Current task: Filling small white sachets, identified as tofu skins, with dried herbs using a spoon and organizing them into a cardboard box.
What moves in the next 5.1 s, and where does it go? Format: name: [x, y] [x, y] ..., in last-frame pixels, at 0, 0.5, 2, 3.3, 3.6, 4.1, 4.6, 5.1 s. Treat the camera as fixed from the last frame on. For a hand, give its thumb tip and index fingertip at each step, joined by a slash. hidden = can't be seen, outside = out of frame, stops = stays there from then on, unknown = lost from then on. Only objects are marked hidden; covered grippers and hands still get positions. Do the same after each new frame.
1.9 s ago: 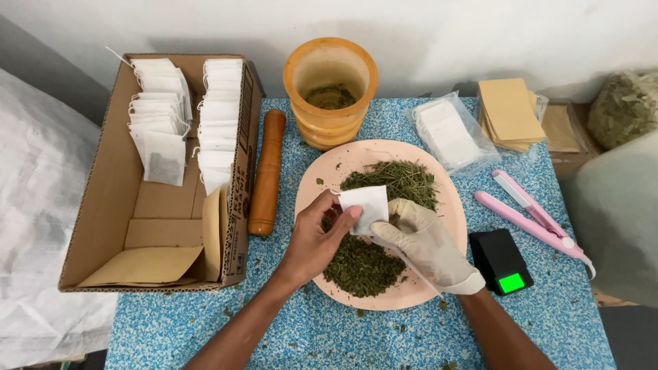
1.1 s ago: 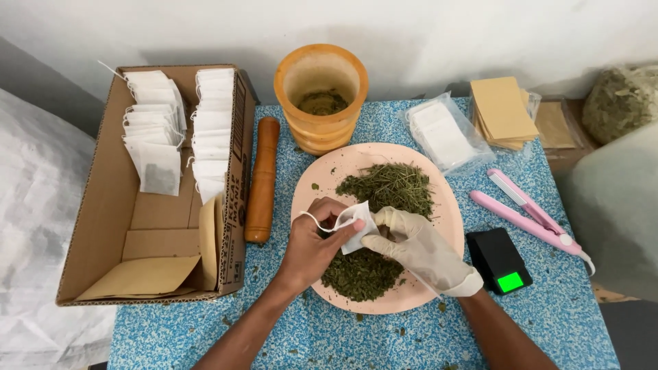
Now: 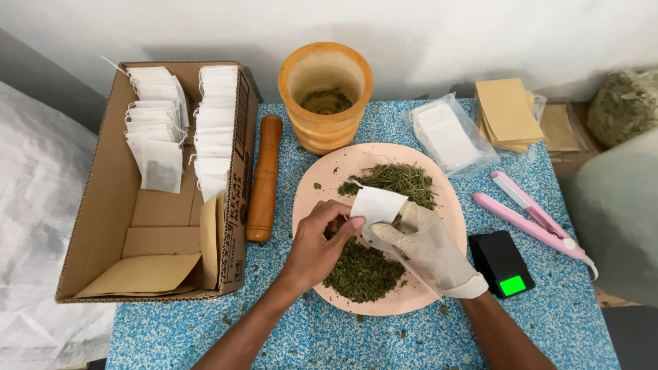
white drawstring sachet: [376, 209] [373, 203] [372, 210] [379, 224] [380, 220] [376, 215] [374, 215] [403, 203]
left hand: [358, 218]/[360, 218] [364, 224]/[355, 228] [363, 221]/[362, 229] [365, 238]/[365, 236] [368, 235]/[368, 208] [369, 232]/[363, 234] [363, 230]/[363, 210] [346, 214]/[349, 186]
right hand: [351, 214]/[356, 205] [356, 215]/[361, 210] [343, 214]/[351, 204] [388, 203]/[385, 193] [403, 194]/[397, 188] [402, 200]/[397, 196] [390, 204]/[391, 205] [420, 192]/[419, 183]

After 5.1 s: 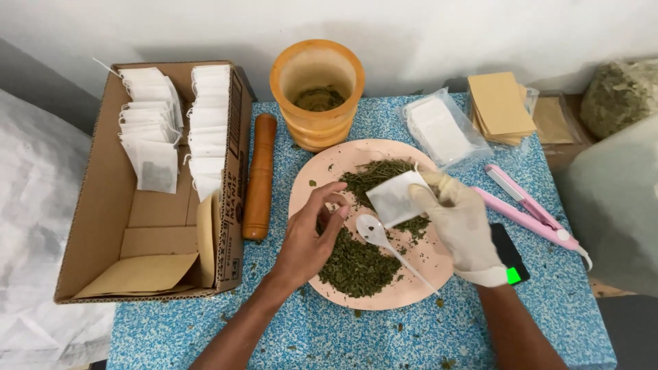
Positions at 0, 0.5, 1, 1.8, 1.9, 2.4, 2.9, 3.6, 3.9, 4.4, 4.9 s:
white drawstring sachet: [398, 198] [491, 228] [503, 238] [502, 241] [502, 241] [508, 239] [408, 205] [194, 148] [142, 162] [160, 168] [155, 174]
left hand: [341, 210]/[343, 183] [352, 220]/[357, 190] [353, 220]/[357, 192] [353, 220]/[356, 190] [354, 221]/[355, 191] [357, 220]/[358, 191] [389, 228]/[372, 171] [177, 148]/[174, 142] [158, 174]/[140, 116] [151, 171]/[159, 153] [146, 190]/[131, 143]
right hand: [413, 187]/[413, 179] [501, 212]/[498, 221] [517, 227]/[511, 218] [528, 234]/[545, 244] [529, 234]/[544, 240] [542, 235]/[563, 232] [437, 206]/[440, 194] [211, 133]/[210, 131] [158, 151]/[165, 156] [184, 119]/[182, 128] [180, 128]/[170, 126]

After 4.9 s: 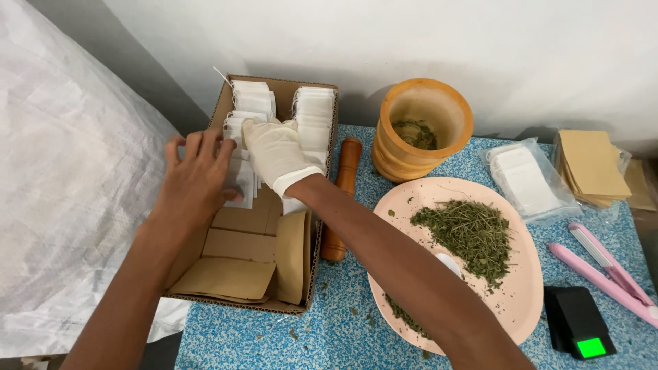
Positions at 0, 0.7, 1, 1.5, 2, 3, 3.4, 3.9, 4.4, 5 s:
white drawstring sachet: [241, 180] [248, 176] [251, 179] [257, 185] stops
white drawstring sachet: hidden hidden hidden hidden hidden [551, 203] [556, 235] [457, 238] [459, 236] [450, 238]
left hand: [229, 193]/[230, 149] [240, 193]/[234, 146] [275, 190]/[262, 152] [454, 226]/[472, 209] [519, 208]/[520, 202] [531, 213]/[531, 209] [567, 238]/[548, 228] [465, 242]/[458, 244] [466, 254]/[474, 252] [464, 258]/[468, 250]
right hand: [266, 138]/[259, 136] [251, 151]/[253, 133] [276, 175]/[273, 149] [476, 233]/[490, 210] [536, 224]/[532, 214] [574, 226]/[573, 224] [592, 235]/[587, 228] [463, 255]/[469, 256] [462, 261]/[491, 283] [477, 259]/[474, 261]

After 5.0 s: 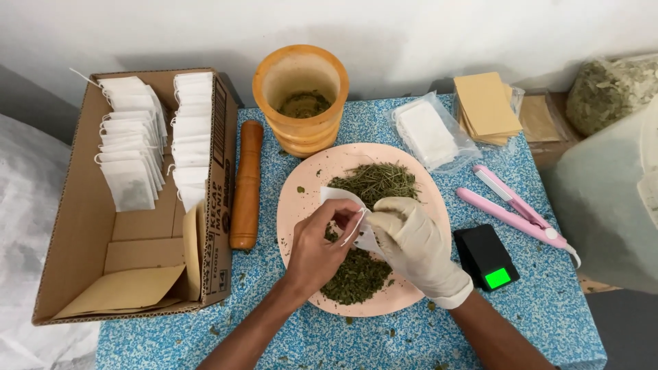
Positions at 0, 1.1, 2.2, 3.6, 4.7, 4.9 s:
white drawstring sachet: [343, 201] [348, 225] [365, 213] [362, 215] [311, 203] [310, 204]
white plastic spoon: [381, 253] [381, 253] [381, 253] [381, 253] [379, 238] [383, 215]
left hand: [360, 219]/[360, 210] [359, 217]/[366, 216] [371, 233]/[370, 199] [366, 236]/[361, 200] [322, 216]/[307, 182] [325, 218]/[306, 182]
right hand: [373, 217]/[369, 219] [363, 225]/[372, 228] [375, 216]/[369, 210] [381, 215]/[365, 216] [381, 259]/[370, 241] [383, 216]/[375, 217]

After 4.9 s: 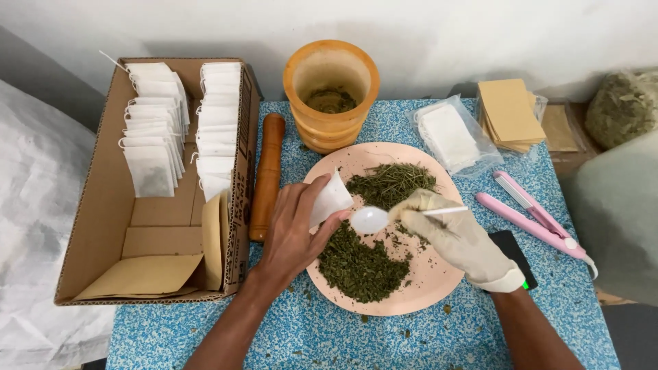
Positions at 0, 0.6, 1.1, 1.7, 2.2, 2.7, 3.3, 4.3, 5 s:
white drawstring sachet: [331, 199] [337, 201] [339, 205] [346, 216] [352, 214] [337, 203] [338, 201] [349, 218] [359, 228]
white plastic spoon: [404, 215] [377, 185] [400, 202] [426, 190] [405, 209] [425, 191] [394, 219] [436, 198] [424, 204]
left hand: [345, 214]/[328, 177] [350, 217]/[334, 182] [356, 223]/[338, 184] [359, 236]/[347, 197] [364, 236]/[350, 192] [352, 217]/[335, 181] [350, 216]/[337, 182] [360, 240]/[352, 199] [379, 266]/[366, 202]
right hand: [404, 215]/[395, 216] [357, 191]/[351, 188] [397, 196]/[389, 196] [432, 177]/[424, 182] [383, 205]/[380, 211] [434, 181]/[420, 182] [393, 211]/[384, 219] [444, 183]/[432, 191] [433, 189]/[418, 198]

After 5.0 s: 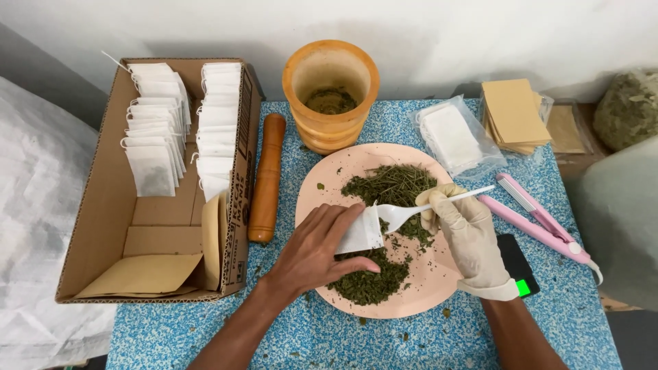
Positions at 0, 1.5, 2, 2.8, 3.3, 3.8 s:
white drawstring sachet: [359, 231] [358, 225] [355, 224] [348, 218] [349, 221] [353, 224]
white plastic spoon: [426, 208] [420, 246] [436, 231] [410, 227] [414, 225] [429, 216]
left hand: [379, 270]/[366, 205] [370, 247]/[359, 205] [367, 244]/[356, 202] [363, 234]/[352, 197] [365, 237]/[355, 201] [367, 240]/[357, 207]
right hand: [435, 193]/[420, 201] [420, 256]/[415, 242] [443, 230]/[427, 234] [409, 217]/[403, 222] [415, 213]/[408, 222] [436, 202]/[426, 211]

